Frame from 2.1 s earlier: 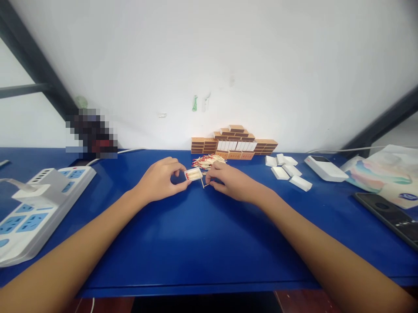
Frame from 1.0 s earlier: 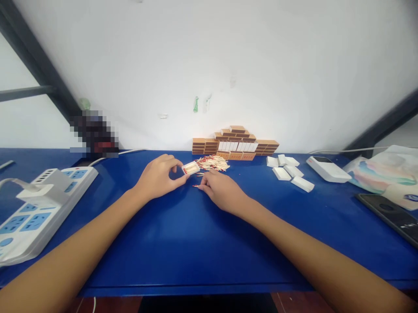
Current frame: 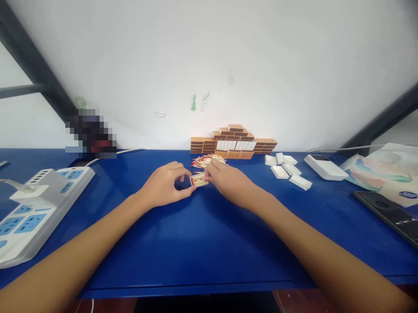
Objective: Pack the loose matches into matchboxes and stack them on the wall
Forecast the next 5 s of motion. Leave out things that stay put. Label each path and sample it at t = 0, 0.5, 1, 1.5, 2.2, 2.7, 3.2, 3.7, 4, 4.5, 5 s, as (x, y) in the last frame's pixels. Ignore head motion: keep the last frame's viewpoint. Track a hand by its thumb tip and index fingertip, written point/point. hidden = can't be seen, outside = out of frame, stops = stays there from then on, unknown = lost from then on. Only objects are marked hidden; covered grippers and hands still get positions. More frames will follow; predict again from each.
white matchbox tray: (199, 180) (201, 184) (184, 163) (191, 173) (200, 185) (200, 188) (204, 187) (200, 186) (199, 181) stops
left hand: (194, 187)/(192, 180) (196, 188)/(195, 181) (180, 171)/(177, 166) (187, 180)/(184, 175) (196, 191)/(192, 186) (197, 193)/(193, 189) (200, 196)/(197, 190) (196, 193)/(194, 187) (195, 189)/(191, 183) stops
right hand: (208, 176)/(208, 179) (205, 175)/(206, 180) (201, 174)/(202, 174) (208, 169)/(208, 172) (206, 180)/(204, 181) (201, 186)/(201, 189) (210, 173)/(212, 173) (208, 175)/(208, 178) (205, 172)/(205, 174) (213, 170)/(219, 174) (209, 174)/(213, 176)

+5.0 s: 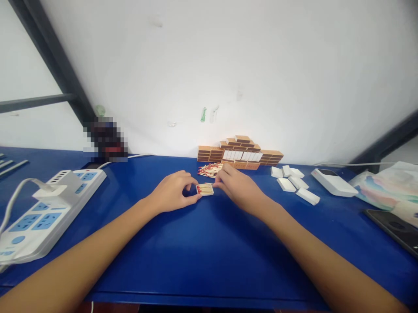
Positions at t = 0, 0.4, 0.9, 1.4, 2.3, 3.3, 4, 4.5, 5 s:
small bunch of red-tipped matches: hidden hidden hidden hidden hidden (230, 175) (214, 178) (209, 184) (208, 184)
left hand: (200, 195)/(198, 189) (203, 196)/(204, 188) (199, 188)/(199, 179) (202, 195)/(202, 188) (203, 197)/(204, 189) (203, 196)/(201, 190) (203, 197)/(202, 191) (204, 193)/(203, 185) (203, 193)/(203, 185)
right hand: (215, 181)/(219, 183) (213, 183)/(216, 184) (233, 172)/(236, 174) (230, 175)/(232, 177) (215, 186)/(214, 188) (227, 175)/(230, 177) (213, 182)/(212, 181) (209, 184)/(209, 185) (212, 187)/(213, 188)

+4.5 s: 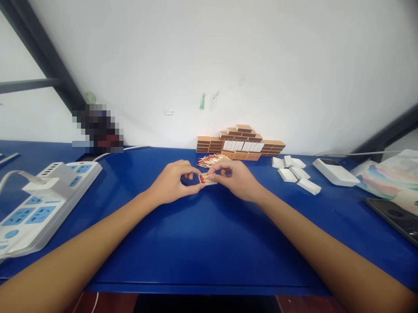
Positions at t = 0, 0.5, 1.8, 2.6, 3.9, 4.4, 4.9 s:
white matchbox tray: (207, 179) (207, 179) (209, 188) (205, 176) (207, 183) (208, 186) (208, 180)
left hand: (203, 186)/(203, 177) (203, 185)/(202, 177) (204, 194)/(203, 187) (201, 184)/(200, 178) (203, 190)/(203, 182) (205, 191)/(203, 185) (202, 188)/(202, 181)
right hand: (208, 176)/(209, 177) (212, 179)/(213, 180) (212, 182)/(212, 184) (225, 164)/(226, 169) (212, 183)/(213, 184) (214, 183)/(209, 187) (220, 167)/(217, 171)

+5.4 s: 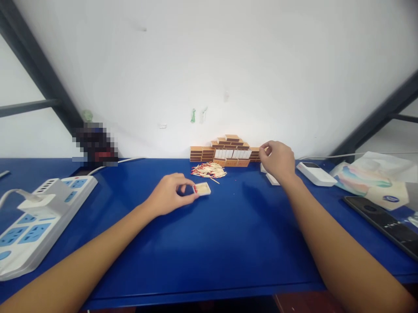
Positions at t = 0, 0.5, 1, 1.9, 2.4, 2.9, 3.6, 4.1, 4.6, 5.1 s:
white matchbox tray: (202, 190) (207, 197) (205, 195) (196, 175) (198, 178) hidden hidden hidden hidden hidden
orange matchbox sleeve: (261, 149) (264, 149) (268, 148) (208, 169) (206, 172) (198, 180) (209, 143) stops
white matchbox tray: (272, 179) (272, 179) (272, 179) (272, 179) (272, 179) (272, 179) (272, 179) (272, 179) (272, 179) (233, 180)
left hand: (198, 196)/(197, 190) (201, 204)/(200, 197) (198, 201)/(198, 195) (192, 183)/(192, 176) (197, 187)/(195, 179) (195, 191)/(195, 174) (203, 149)/(202, 143) (206, 146)/(205, 141) (177, 174)/(188, 163) (206, 193)/(210, 180)
right hand: (262, 150)/(260, 151) (266, 147)/(267, 150) (270, 148)/(276, 151) (212, 168)/(212, 168) (210, 170)/(203, 161) (202, 176)/(193, 172) (234, 150)/(235, 156) (237, 149)/(237, 155) (273, 154)/(276, 159) (236, 187)/(239, 186)

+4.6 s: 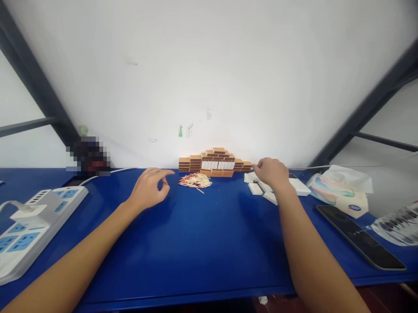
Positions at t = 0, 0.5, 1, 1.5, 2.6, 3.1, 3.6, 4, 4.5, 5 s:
white matchbox tray: (255, 189) (215, 191) (197, 205) (196, 201) (193, 199) stops
small bunch of red-tipped matches: hidden hidden hidden (206, 186) (202, 193) (197, 202) (194, 197) hidden hidden hidden
left hand: (164, 185)/(175, 176) (190, 204)/(194, 191) (197, 215)/(195, 202) (194, 209)/(194, 203) (190, 205)/(189, 200) (193, 208)/(190, 203) (191, 201)/(188, 196) (191, 203)/(190, 197) (190, 204)/(188, 198) (192, 207)/(189, 201)
right hand: (255, 167)/(259, 171) (219, 198)/(221, 198) (209, 185)/(209, 185) (208, 188)/(210, 189) (204, 191)/(209, 195) (203, 196)/(203, 194) (199, 193)/(206, 198) (200, 189)/(207, 194) (204, 192)/(214, 195) (202, 195)/(203, 198)

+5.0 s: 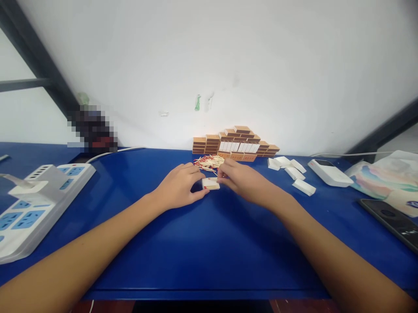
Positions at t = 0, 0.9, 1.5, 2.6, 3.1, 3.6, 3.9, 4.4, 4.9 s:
white matchbox tray: (211, 183) (204, 180) (207, 181) (207, 180) (203, 176) (204, 180) stops
left hand: (209, 192)/(204, 186) (203, 185)/(199, 181) (205, 187)/(202, 180) (204, 188)/(203, 181) (202, 183)/(198, 177) (202, 185)/(199, 179) stops
right hand: (219, 179)/(221, 182) (220, 176)/(222, 180) (221, 171)/(213, 170) (216, 172)/(217, 176) (228, 171)/(232, 173) (223, 172)/(225, 170) (225, 171)/(226, 170) (226, 175)/(231, 178) (227, 178)/(233, 181)

